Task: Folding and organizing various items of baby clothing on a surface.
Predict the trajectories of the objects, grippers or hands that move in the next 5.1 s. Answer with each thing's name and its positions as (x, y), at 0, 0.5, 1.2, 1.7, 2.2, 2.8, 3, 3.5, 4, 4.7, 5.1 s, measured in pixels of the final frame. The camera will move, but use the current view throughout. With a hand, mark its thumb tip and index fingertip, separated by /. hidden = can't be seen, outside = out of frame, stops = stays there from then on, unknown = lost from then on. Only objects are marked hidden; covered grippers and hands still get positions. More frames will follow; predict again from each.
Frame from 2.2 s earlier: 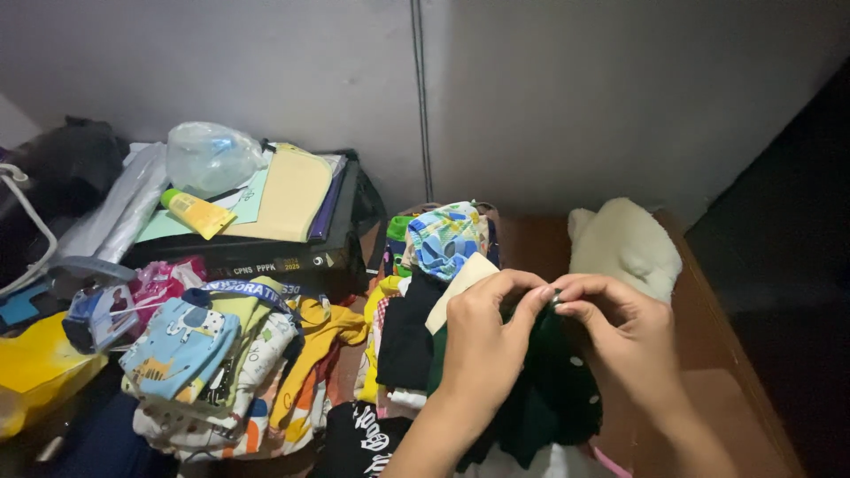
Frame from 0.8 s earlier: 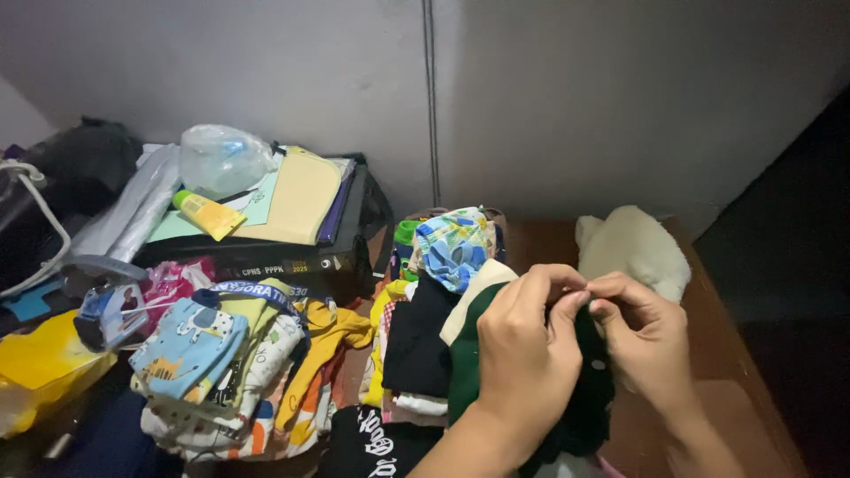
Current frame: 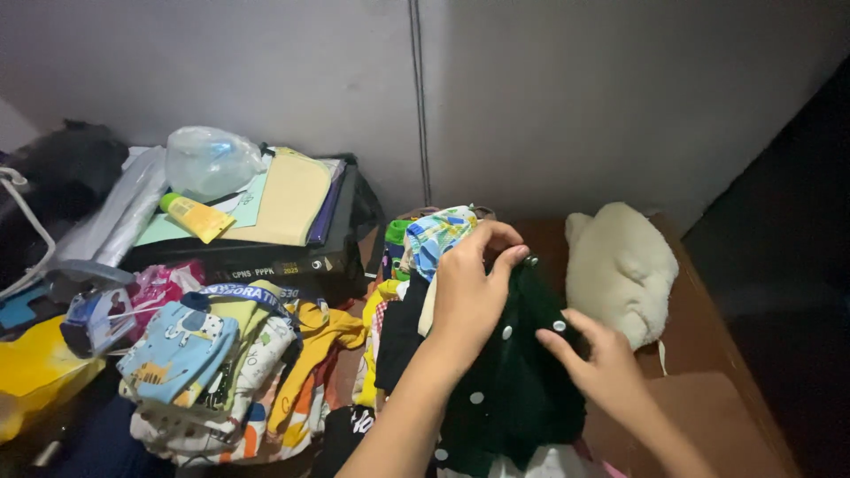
dark green baby jacket with cream sleeves: (515, 378) (522, 368) (523, 371) (533, 386) (533, 392) (541, 383) (540, 382) (526, 369) (521, 374) (554, 395) (562, 394)
left hand: (522, 248)/(514, 241) (503, 364)/(479, 336) (505, 352)/(497, 332) (529, 343)/(530, 333) (532, 331)/(532, 320) (525, 307)/(527, 289) (530, 305)/(536, 290) (472, 346)/(471, 320) (463, 310)/(459, 295) (540, 340)/(549, 325) (548, 342)/(558, 315)
right hand: (544, 336)/(551, 326) (563, 323)/(552, 324) (552, 331)/(557, 317) (557, 324)/(553, 304) (555, 328)/(554, 308) (555, 317)/(550, 302) (556, 316)/(552, 301) (577, 314)/(586, 313) (605, 361)/(608, 359) (578, 318)/(574, 297) (577, 330)/(579, 303)

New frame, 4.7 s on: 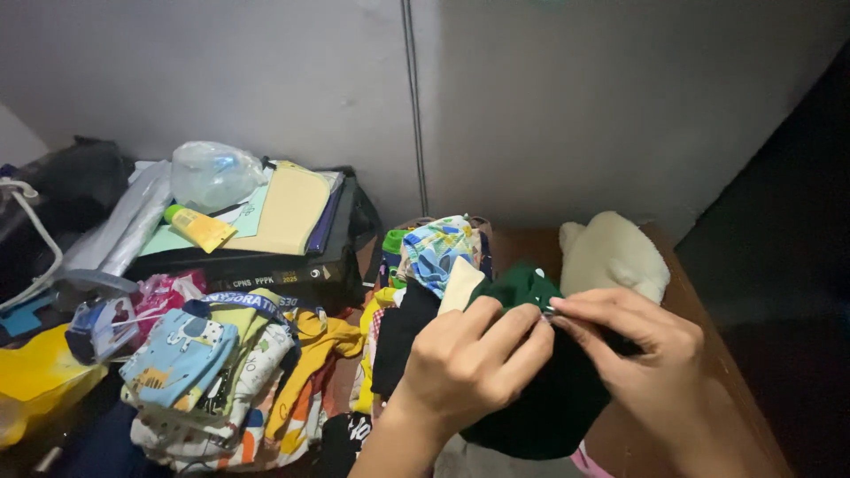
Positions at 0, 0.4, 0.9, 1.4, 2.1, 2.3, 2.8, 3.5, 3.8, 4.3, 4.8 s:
dark green baby jacket with cream sleeves: (542, 392) (549, 390) (548, 383) (538, 376) (551, 381) (552, 388) (557, 383) (547, 383) (543, 412) (538, 418) (519, 401)
left hand: (527, 338)/(536, 323) (534, 339)/(543, 313) (540, 316)/(536, 313) (481, 325)/(463, 306) (529, 348)/(545, 329) (529, 349)/(542, 329) (541, 351)/(551, 343) (528, 328)/(541, 312) (531, 379)/(546, 358) (532, 395)/(541, 371) (522, 341)/(507, 309)
right hand: (566, 317)/(561, 297) (565, 329)/(566, 303) (562, 312)/(560, 292) (593, 337)/(608, 329) (585, 316)/(586, 295) (578, 333)/(568, 312) (593, 337)/(577, 316) (580, 319)/(564, 304) (582, 379)/(574, 359) (545, 354)/(570, 328) (589, 354)/(569, 307)

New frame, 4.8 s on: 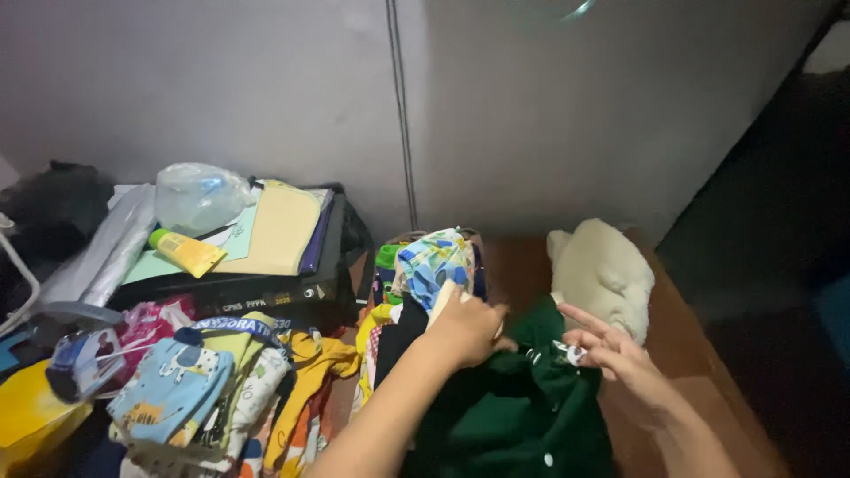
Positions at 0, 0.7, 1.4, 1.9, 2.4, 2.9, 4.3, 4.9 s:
dark green baby jacket with cream sleeves: (521, 405) (537, 360) (616, 328) (677, 257) (460, 328) (465, 331) (453, 350) (471, 319)
left hand: (521, 345)/(504, 313) (532, 245)/(521, 241) (530, 221)/(537, 210) (554, 147)/(565, 130) (385, 253)/(404, 244) (441, 350)/(428, 325) (385, 452)/(369, 418) (395, 343)/(398, 308)
right hand: (586, 354)/(564, 309) (609, 304)/(593, 283) (766, 280)/(767, 295) (835, 287)/(843, 295) (434, 437)/(438, 406) (437, 444)/(422, 417) (585, 413)/(575, 393) (572, 367)/(567, 360)

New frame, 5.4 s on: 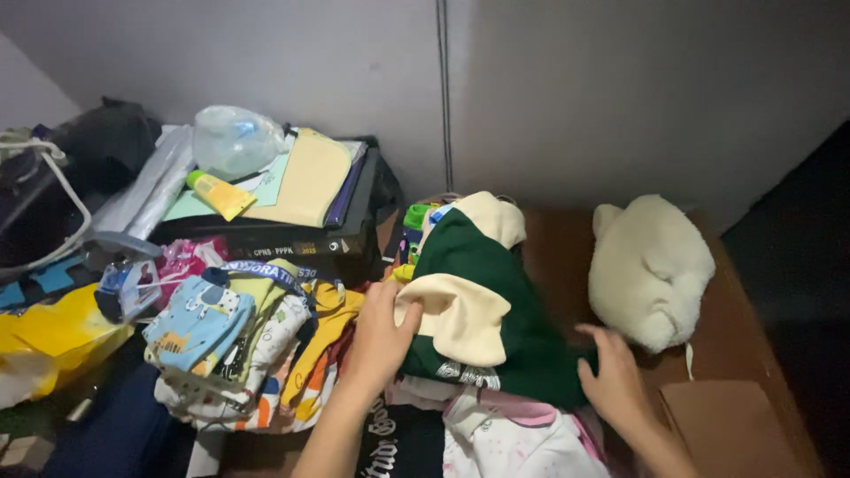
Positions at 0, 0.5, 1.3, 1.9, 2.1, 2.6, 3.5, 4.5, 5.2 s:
dark green baby jacket with cream sleeves: (481, 308) (478, 308) (484, 315) (485, 319) (493, 322) (497, 316) (482, 336) (493, 349) (518, 331)
left hand: (415, 306)/(402, 292) (402, 341)/(401, 312) (454, 212)/(428, 209) (459, 218)/(447, 210) (466, 214)/(468, 223) (480, 204)/(475, 196) (460, 333)/(451, 309) (481, 307)/(495, 290) (467, 309)/(458, 272)
right hand: (576, 358)/(580, 329) (543, 310)/(537, 298) (553, 309)/(542, 277) (551, 304)/(550, 284) (559, 312)/(559, 280) (571, 312)/(574, 284) (540, 286)/(526, 285) (556, 348)/(545, 360) (581, 321)/(626, 292)

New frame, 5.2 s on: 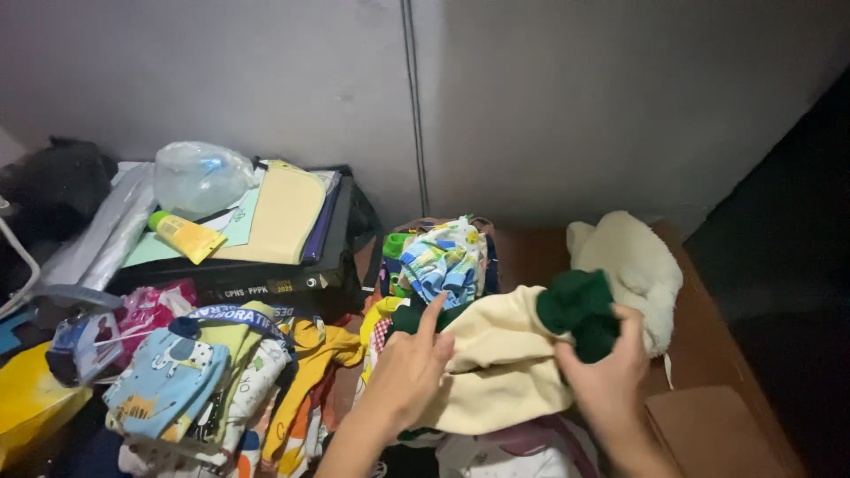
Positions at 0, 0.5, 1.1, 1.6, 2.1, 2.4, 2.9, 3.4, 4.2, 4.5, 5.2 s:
dark green baby jacket with cream sleeves: (502, 356) (427, 353) (433, 379) (448, 391) (588, 345) (606, 328) (595, 353) (607, 350) (624, 378) (624, 378) hidden
white baby hoodie with pink trim: (515, 451) (515, 451) (515, 451) (515, 451) (515, 451) (515, 451) (515, 451) (629, 441) outside outside hidden
left hand: (450, 338)/(438, 300) (357, 307)/(427, 323) (410, 350)/(412, 336) (425, 356)/(423, 338) (539, 324)/(535, 309) (577, 301)/(580, 328) (563, 365)/(540, 336) (566, 417)/(528, 379) (550, 390)/(554, 381) (507, 347)/(534, 336) (529, 392)/(473, 285)
right hand: (563, 341)/(604, 309) (435, 421)/(402, 404) (493, 353)/(498, 338) (486, 388)/(478, 359) (602, 345)/(607, 324) (611, 380)/(609, 322) (602, 425)/(572, 374) (574, 403)/(567, 358) outside/(584, 437) (616, 462)/(603, 443) (688, 367)/(643, 368)

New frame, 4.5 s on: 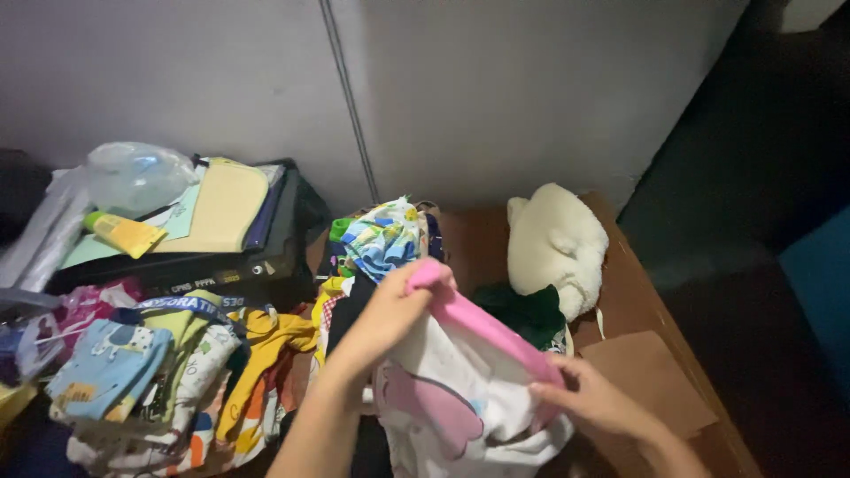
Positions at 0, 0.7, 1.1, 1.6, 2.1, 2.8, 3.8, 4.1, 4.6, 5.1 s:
white baby hoodie with pink trim: (467, 392) (521, 373) (535, 323) (491, 302) (510, 310) (455, 314) (523, 320) (458, 328) (487, 269) (435, 255)
left hand: (425, 299)/(447, 287) (434, 330)/(383, 243) (530, 373)/(504, 271) (437, 271)/(435, 256) (426, 262)/(464, 263) (384, 302)/(358, 278) (388, 282)/(394, 263) (449, 260)/(459, 238) (428, 326)/(428, 280) (342, 266)/(335, 238)
right hand: (532, 395)/(524, 383) (562, 293)/(535, 303) (582, 207)/(530, 199) (623, 197)/(572, 184) (661, 165)/(591, 148) (514, 267)/(495, 276) (666, 247)/(645, 252) (492, 341)/(505, 248) (532, 224)/(546, 195) (519, 156)/(496, 163)

